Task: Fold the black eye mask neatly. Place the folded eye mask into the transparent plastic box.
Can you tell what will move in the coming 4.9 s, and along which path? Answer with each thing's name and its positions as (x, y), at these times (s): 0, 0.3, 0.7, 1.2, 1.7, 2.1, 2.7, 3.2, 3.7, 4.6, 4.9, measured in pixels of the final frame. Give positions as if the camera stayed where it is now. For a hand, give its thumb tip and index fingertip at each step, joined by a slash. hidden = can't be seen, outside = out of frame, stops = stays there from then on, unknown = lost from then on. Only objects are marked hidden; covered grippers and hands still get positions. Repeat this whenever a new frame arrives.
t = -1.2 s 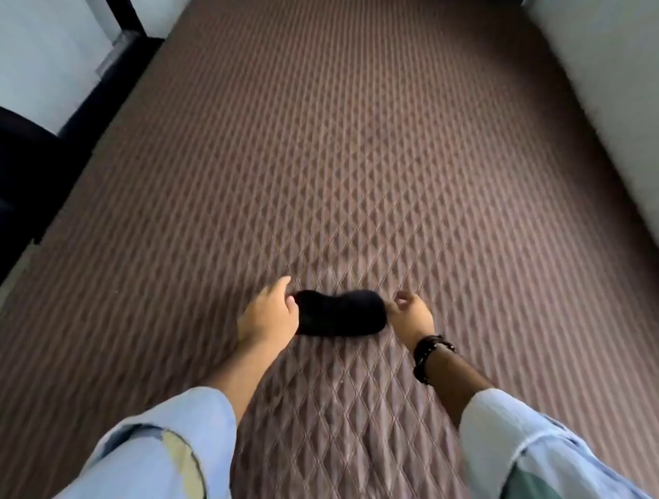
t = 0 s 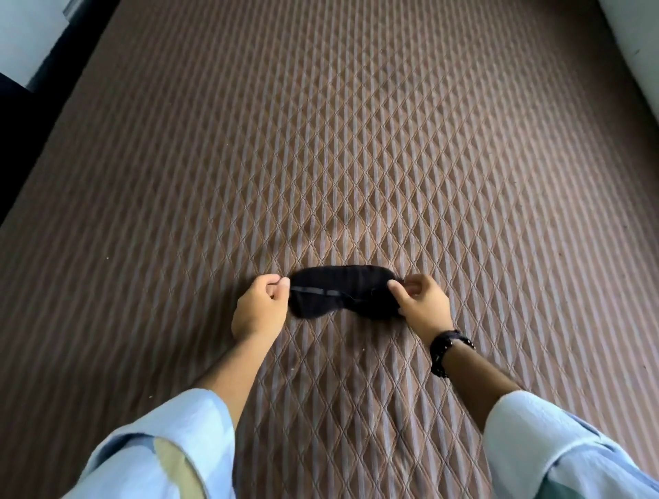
black eye mask: (344, 290) (341, 287) (348, 289) (334, 290) (369, 293) (377, 290) (621, 330) hidden hidden hidden hidden
left hand: (282, 281)/(276, 278) (291, 280)/(285, 277) (295, 282)/(291, 283) (299, 290)/(287, 281) (342, 270)/(331, 268) (370, 310)/(385, 301) (549, 304)/(538, 286) unknown
right hand: (392, 281)/(403, 282) (386, 290)/(392, 300) (401, 278)/(398, 295) (365, 296)/(359, 289) (395, 284)/(394, 283) (385, 281)/(390, 301) (613, 340)/(577, 333) unknown

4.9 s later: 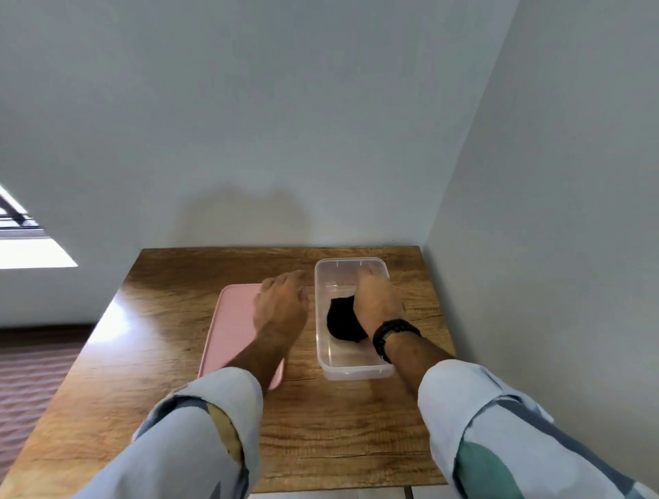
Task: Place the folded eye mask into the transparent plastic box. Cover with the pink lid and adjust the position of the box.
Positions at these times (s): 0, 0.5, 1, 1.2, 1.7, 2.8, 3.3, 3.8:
pink lid: (237, 331) (245, 334) (273, 297) (336, 291) (359, 309) stops
transparent plastic box: (353, 321) (353, 321) (353, 321) (353, 321) (353, 321) (361, 371) stops
left hand: (305, 289)/(304, 271) (216, 341)/(209, 334) (234, 307)/(238, 301) (293, 292)/(292, 286) (317, 310)/(321, 300) (318, 298)/(322, 282) (320, 282)/(315, 275) (320, 279)/(317, 261)
right hand: (364, 291)/(356, 280) (274, 344)/(281, 334) (322, 286)/(312, 291) (387, 283)/(376, 289) (402, 301)/(392, 306) (393, 295)/(386, 292) (387, 269)/(377, 273) (385, 259)/(382, 265)

